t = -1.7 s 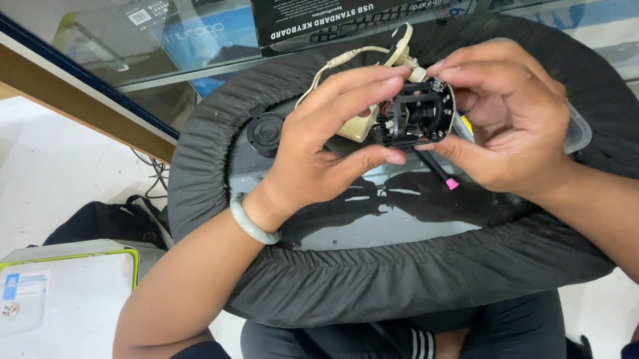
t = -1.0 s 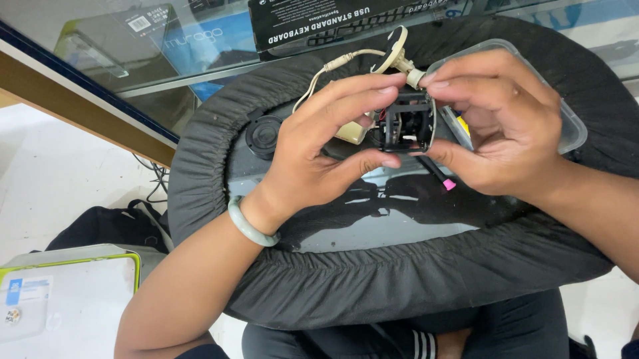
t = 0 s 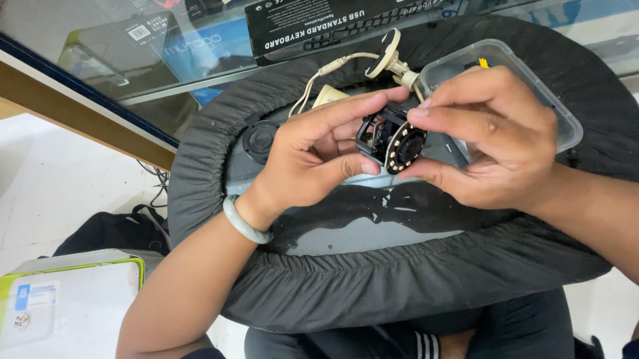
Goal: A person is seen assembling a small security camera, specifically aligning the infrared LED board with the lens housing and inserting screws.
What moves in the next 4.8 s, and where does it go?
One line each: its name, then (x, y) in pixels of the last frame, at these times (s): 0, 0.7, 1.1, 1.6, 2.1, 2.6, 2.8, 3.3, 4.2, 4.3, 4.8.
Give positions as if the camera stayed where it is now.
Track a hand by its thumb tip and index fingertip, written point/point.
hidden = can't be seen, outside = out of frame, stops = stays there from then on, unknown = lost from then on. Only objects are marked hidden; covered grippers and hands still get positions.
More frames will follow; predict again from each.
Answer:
black camera module with LED ring: (392, 139) (391, 121) (382, 120) (383, 109) (386, 111) (383, 115) (386, 118) (387, 123) (383, 117) (381, 119) (384, 113)
left hand: (377, 168)/(381, 99) (377, 150)/(378, 76) (367, 139)/(372, 73) (366, 125)/(364, 57) (369, 127)/(370, 72) (356, 126)/(375, 69) (355, 130)/(373, 65) (361, 126)/(361, 63) (358, 117)/(366, 64) (358, 116)/(363, 63) (353, 119)/(369, 80)
right hand: (401, 174)/(419, 114) (390, 154)/(410, 95) (398, 142)/(405, 94) (401, 132)/(395, 80) (401, 129)/(395, 84) (398, 131)/(402, 88) (401, 130)/(403, 90) (409, 135)/(398, 95) (402, 140)/(392, 74) (399, 141)/(387, 88) (403, 135)/(397, 81)

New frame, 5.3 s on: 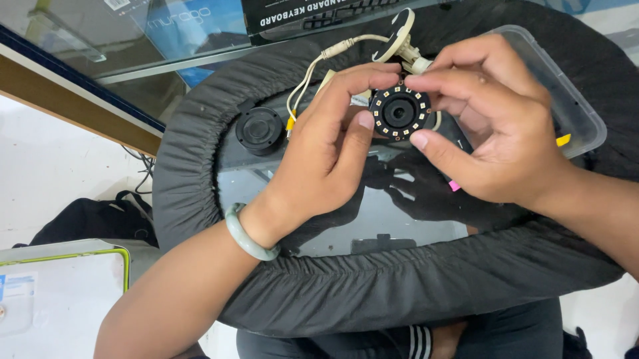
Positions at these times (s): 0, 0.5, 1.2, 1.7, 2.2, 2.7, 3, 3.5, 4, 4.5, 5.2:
black camera module with LED ring: (399, 111) (399, 110) (400, 94) (401, 87) (406, 87) (405, 88) (403, 89) (403, 89) (405, 94) (416, 103) (418, 112)
left hand: (364, 110)/(389, 80) (369, 113)/(393, 78) (379, 115)/(386, 57) (382, 113)/(385, 59) (389, 117)/(391, 66) (382, 118)/(375, 50) (368, 108)/(372, 54) (371, 113)/(367, 58) (376, 118)/(382, 69) (410, 149)/(405, 71) (377, 149)/(386, 57)
right hand: (414, 126)/(414, 80) (414, 132)/(410, 81) (415, 116)/(413, 64) (432, 114)/(427, 45) (421, 123)/(418, 49) (415, 123)/(417, 51) (417, 121)/(416, 53) (416, 123)/(416, 53) (418, 121)/(421, 60) (442, 106)/(422, 97) (451, 123)/(442, 130)

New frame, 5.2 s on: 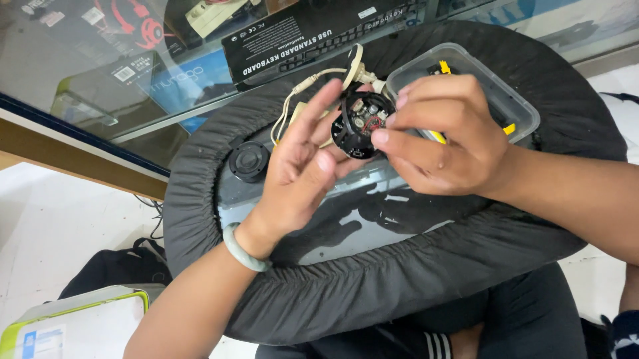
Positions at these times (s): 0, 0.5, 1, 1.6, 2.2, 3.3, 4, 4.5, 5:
black camera module with LED ring: (362, 124) (345, 106) (361, 124) (359, 125) (381, 128) (368, 131) (366, 112) stops
left hand: (331, 156)/(336, 86) (334, 140)/(313, 79) (345, 153)/(319, 86) (343, 152)/(335, 104) (357, 160)/(340, 110) (352, 161)/(344, 112) (354, 140)/(337, 96) (355, 144)/(342, 102) (338, 134)/(335, 105)
right hand: (391, 128)/(378, 134) (373, 142)/(370, 116) (378, 142)/(386, 139) (373, 149)/(377, 127) (404, 153)/(416, 118) (384, 153)/(394, 122) (378, 138)/(378, 79) (378, 141)/(374, 84) (376, 139)/(371, 83)

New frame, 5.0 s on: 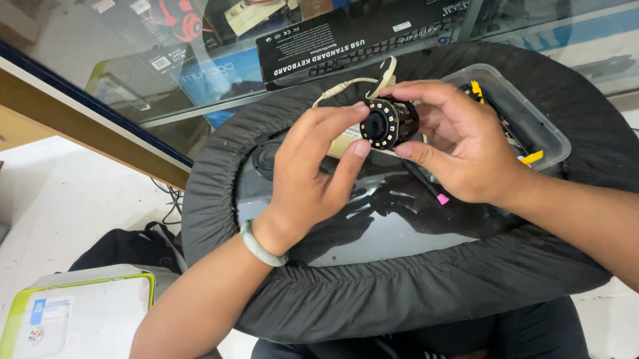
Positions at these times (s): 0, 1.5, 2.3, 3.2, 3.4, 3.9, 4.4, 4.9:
black camera module with LED ring: (387, 123) (385, 138) (390, 138) (394, 135) (392, 135) (389, 140) (390, 138) (393, 128)
left hand: (362, 141)/(363, 113) (351, 137)/(354, 131) (386, 157)/(377, 123) (380, 154)/(384, 131) (382, 157)/(381, 130) (380, 154)/(377, 134) (379, 154)/(378, 131) (382, 160)/(377, 116)
right hand: (397, 151)/(398, 95) (396, 157)/(387, 125) (398, 155)/(398, 123) (402, 150)/(410, 118) (399, 154)/(407, 115) (403, 159)/(406, 115) (401, 157)/(407, 116) (403, 161)/(421, 107)

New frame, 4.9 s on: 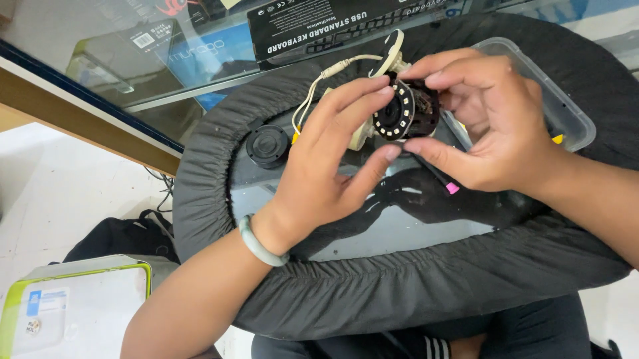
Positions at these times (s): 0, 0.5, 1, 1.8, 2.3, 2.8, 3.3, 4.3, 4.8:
black camera module with LED ring: (405, 110) (402, 105) (386, 102) (394, 105) (404, 122) (399, 131) (392, 144) (404, 118) (390, 126)
left hand: (393, 146)/(388, 95) (376, 133)/(364, 86) (354, 108)/(361, 90) (381, 138)/(351, 110) (362, 143)/(357, 153) (372, 142)/(382, 155) (356, 140)/(347, 162) (376, 178)/(356, 61) (387, 177)/(378, 92)
right hand: (414, 147)/(437, 84) (411, 152)/(435, 83) (412, 109)/(413, 90) (414, 112)/(423, 96) (431, 113)/(438, 115) (431, 134)/(432, 143) (427, 152)/(415, 167) (420, 117)/(430, 139) (411, 138)/(415, 151)

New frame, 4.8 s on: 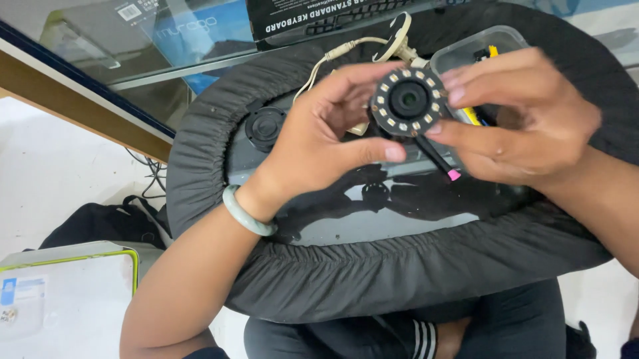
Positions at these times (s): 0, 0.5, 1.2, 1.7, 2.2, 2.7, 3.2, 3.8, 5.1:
black camera module with LED ring: (407, 105) (327, 32) (299, 25) (282, 23) (275, 14) (304, 11) (311, 24) (328, 45) (351, 68)
cream camera housing with mount and cable: (357, 124) (357, 124) (357, 124) (354, 118) (414, 42) (390, 91) (399, 135) (412, 143) (444, 179)
left hand: (403, 157)/(399, 69) (340, 67)/(325, 10) (325, 40)/outside (306, 25)/(266, 0) (300, 15)/outside (320, 34)/outside (298, 53)/outside (301, 67)/(334, 9) (335, 103)/(371, 26)
right hand: (427, 118)/(432, 131) (533, 15)/(538, 27) (386, 91)/(410, 51) (382, 136)/(366, 79) (407, 90)/outside (395, 118)/(401, 62) (407, 124)/(391, 115) (407, 126)/(395, 133) (415, 131)/(396, 121)

